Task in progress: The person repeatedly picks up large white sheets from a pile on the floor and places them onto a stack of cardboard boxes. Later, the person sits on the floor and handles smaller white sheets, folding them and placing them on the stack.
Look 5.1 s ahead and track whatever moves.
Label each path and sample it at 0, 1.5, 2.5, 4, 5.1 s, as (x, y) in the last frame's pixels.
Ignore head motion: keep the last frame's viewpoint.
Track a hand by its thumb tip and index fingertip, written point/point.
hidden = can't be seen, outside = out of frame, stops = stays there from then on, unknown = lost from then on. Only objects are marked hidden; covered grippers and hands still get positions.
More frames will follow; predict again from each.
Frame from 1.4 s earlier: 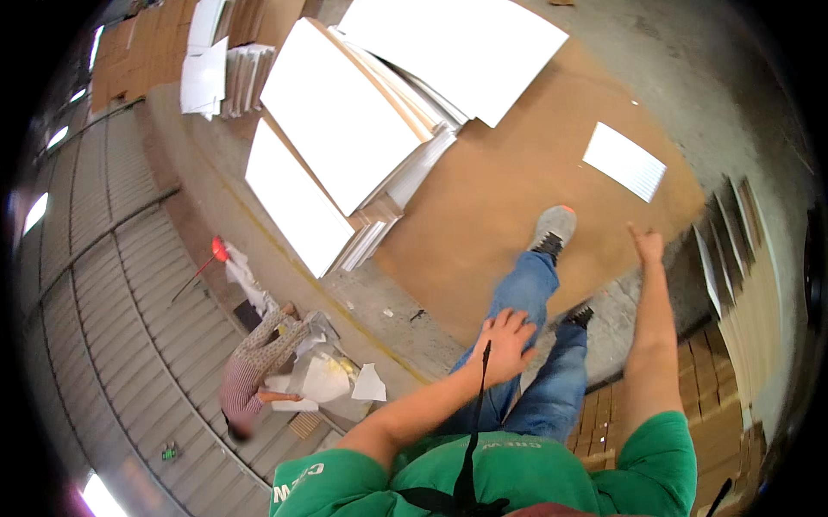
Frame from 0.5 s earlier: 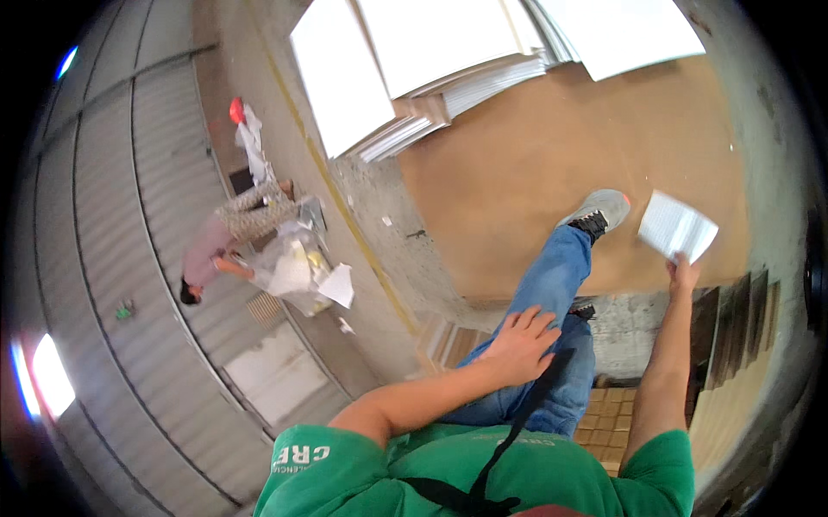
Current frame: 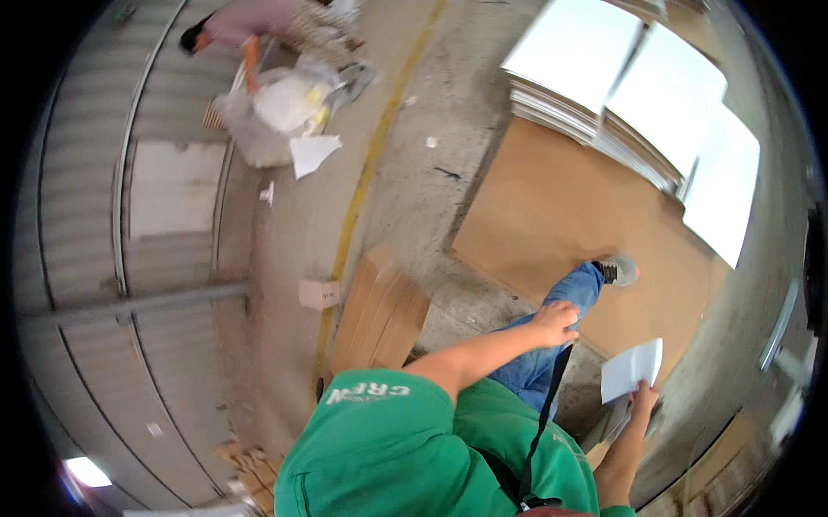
white sheet of round stickers: (631, 370) (492, 172) (455, 13) (360, 154) (398, 204)
left hand: (570, 335)/(574, 312) (353, 190)/(358, 189) outside (405, 53)/(416, 57) (470, 81)/(474, 81)
right hand: (642, 381)/(641, 380) (496, 184)/(505, 186) (467, 13)/(470, 15) (359, 165)/(366, 172) (397, 215)/(403, 219)

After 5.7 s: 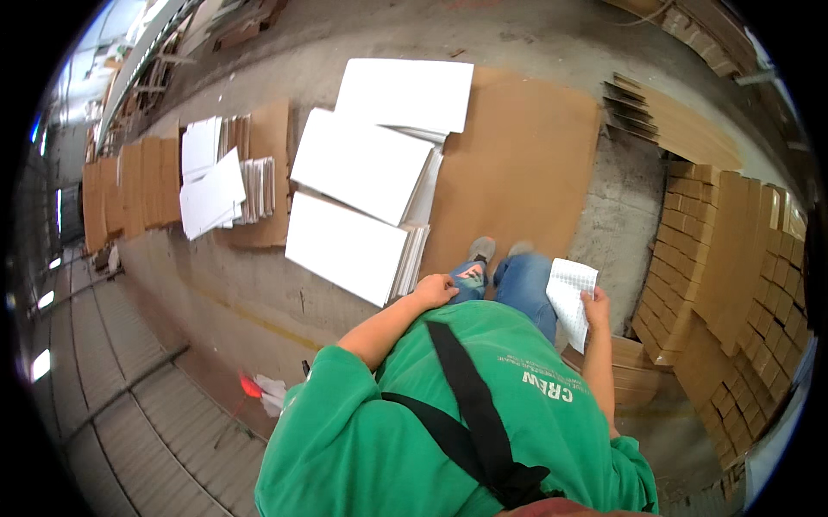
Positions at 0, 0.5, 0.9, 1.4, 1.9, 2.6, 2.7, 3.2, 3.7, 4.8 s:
white sheet of round stickers: (571, 297) (638, 246) (652, 227) (679, 59) (622, 71) (637, 204) (631, 220) (622, 262) (625, 329) (575, 371)
white sheet of round stickers: hidden hidden (742, 182) (742, 182) (742, 182) (742, 182) (742, 182) (627, 150) (583, 141) hidden
left hand: (457, 290)/(451, 286) (540, 174)/(530, 170) (585, 112)/(576, 109) (670, 60)/(664, 65) (619, 64)/(610, 63) (641, 203)/(628, 202) (639, 224)/(627, 224) (621, 270)/(614, 266) (639, 318)/(639, 320) (589, 362)/(589, 360)
right hand: (582, 294)/(583, 288) (649, 249)/(650, 247) (660, 234)/(661, 234) (693, 76)/(688, 75) (729, 159)/(730, 161) (730, 166)/(729, 164) (729, 153)/(727, 148) (674, 149)/(669, 142) (596, 143)/(593, 140) (473, 309)/(471, 303)

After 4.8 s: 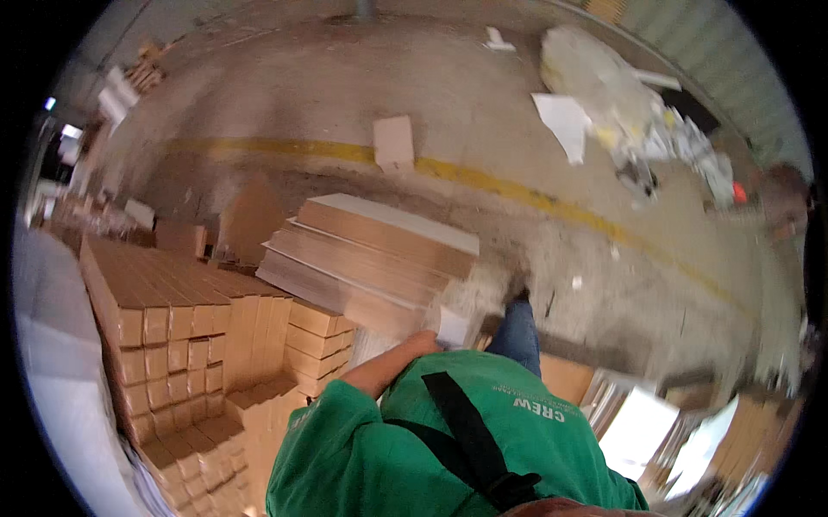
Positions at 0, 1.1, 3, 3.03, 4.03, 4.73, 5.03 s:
white sheet of round stickers: (453, 327) (474, 184) (414, 126) (412, 138) (368, 183) (351, 175) (347, 169)
white sheet of round stickers: hidden (507, 126) (314, 129) (314, 135) (295, 248) (308, 225) (308, 225)
left hand: (440, 352)/(434, 340) (496, 199)/(491, 210) (411, 108)/(416, 107) (413, 115)/(416, 113) (374, 175)/(386, 181) (357, 175)/(357, 180) (357, 166)/(355, 171)
right hand: (569, 416)/(569, 419) (520, 118)/(522, 120) (324, 135)/(325, 136) (327, 148)/(328, 149) (279, 235)/(276, 238) (330, 166)/(325, 186) (332, 168)/(315, 183)

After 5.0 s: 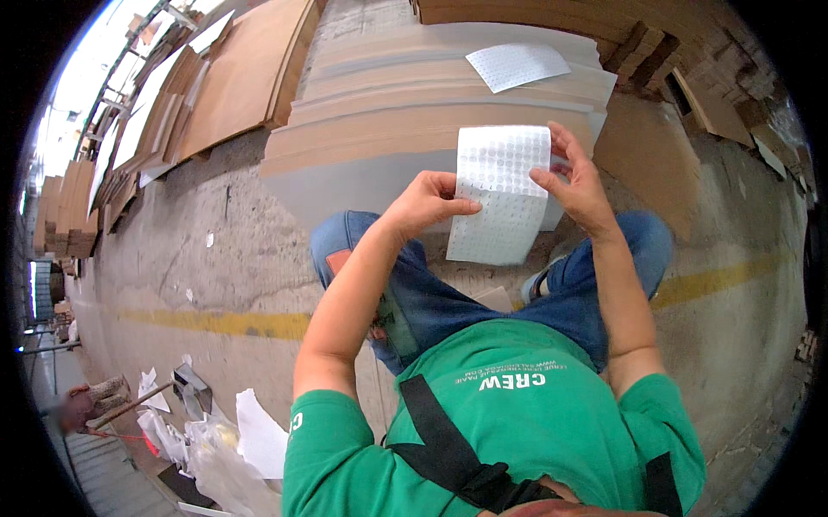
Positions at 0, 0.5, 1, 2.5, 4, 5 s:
white sheet of round stickers: (499, 191) (484, 218) (458, 180) (457, 216) stops
left hand: (480, 206)/(482, 196) (471, 223)/(466, 212) (432, 187)/(405, 171) (449, 200)/(444, 188) stops
right hand: (534, 172)/(551, 127) (510, 206)/(481, 167) (490, 178)/(477, 171) (488, 192)/(481, 186) (654, 419)/(644, 438) (686, 397)/(685, 392)

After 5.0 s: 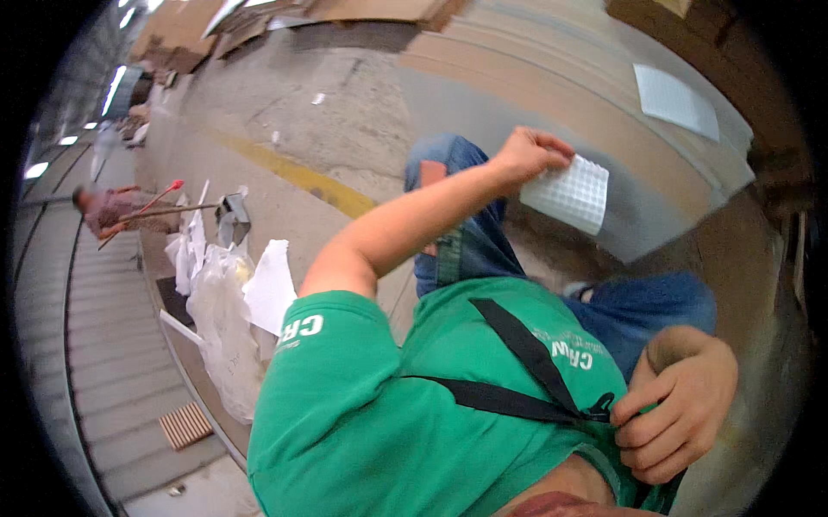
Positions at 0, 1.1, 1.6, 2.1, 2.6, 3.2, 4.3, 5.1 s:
white sheet of round stickers: (568, 193) (548, 173) (596, 212) (580, 201) (562, 204) (343, 48) (382, 74) hidden
long white-faced board: (556, 162) (556, 162) (556, 162) (556, 162) (556, 162) (556, 162) (547, 166) (528, 201)
left hand: (567, 165)/(571, 156) (538, 148)/(543, 136) (587, 208)/(593, 193) (578, 203)/(583, 188) (562, 194)/(568, 181) (376, 60)/(381, 53) (393, 74)/(388, 78) (403, 64)/(401, 71)
right hand: (648, 470)/(649, 465) (634, 227)/(630, 231) (651, 221)/(653, 215) (610, 206)/(610, 195) (592, 208)/(589, 193) (647, 209)/(650, 208) (673, 232)/(682, 220) (667, 218)/(674, 227)

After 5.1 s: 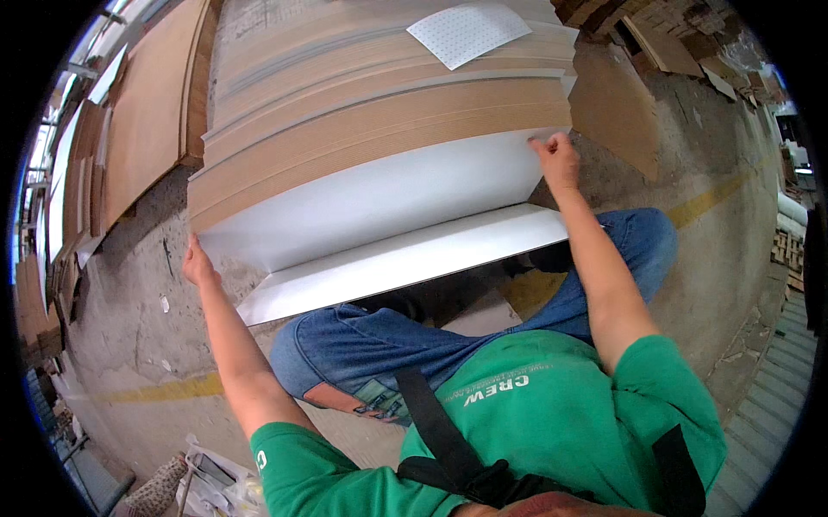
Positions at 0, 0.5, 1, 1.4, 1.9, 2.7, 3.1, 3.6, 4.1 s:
white sheet of round stickers: hidden hidden (201, 269) (194, 272) (186, 276) (452, 230) (435, 240) (430, 241) (421, 247)
long white-faced board: (386, 198) (380, 205) (406, 261) (407, 259) (407, 259) hidden hidden hidden hidden
long white-faced board: hidden hidden (382, 196) (383, 198) (393, 229) (432, 283) stops
left hand: (193, 233)/(198, 239) (195, 230)/(197, 241) (199, 275)/(190, 260) (195, 230)/(202, 239) (183, 273)/(175, 276) (426, 223)/(423, 191) (423, 230)/(422, 202) (421, 235)/(423, 207) (405, 233)/(398, 205)
right hand: (535, 144)/(548, 145) (541, 134)/(547, 131) (534, 127)/(539, 120) (524, 145)/(533, 141) (524, 194)/(526, 189) (507, 186)/(501, 172) (491, 211)/(492, 201) (482, 213)/(484, 205) (484, 203)/(483, 198)

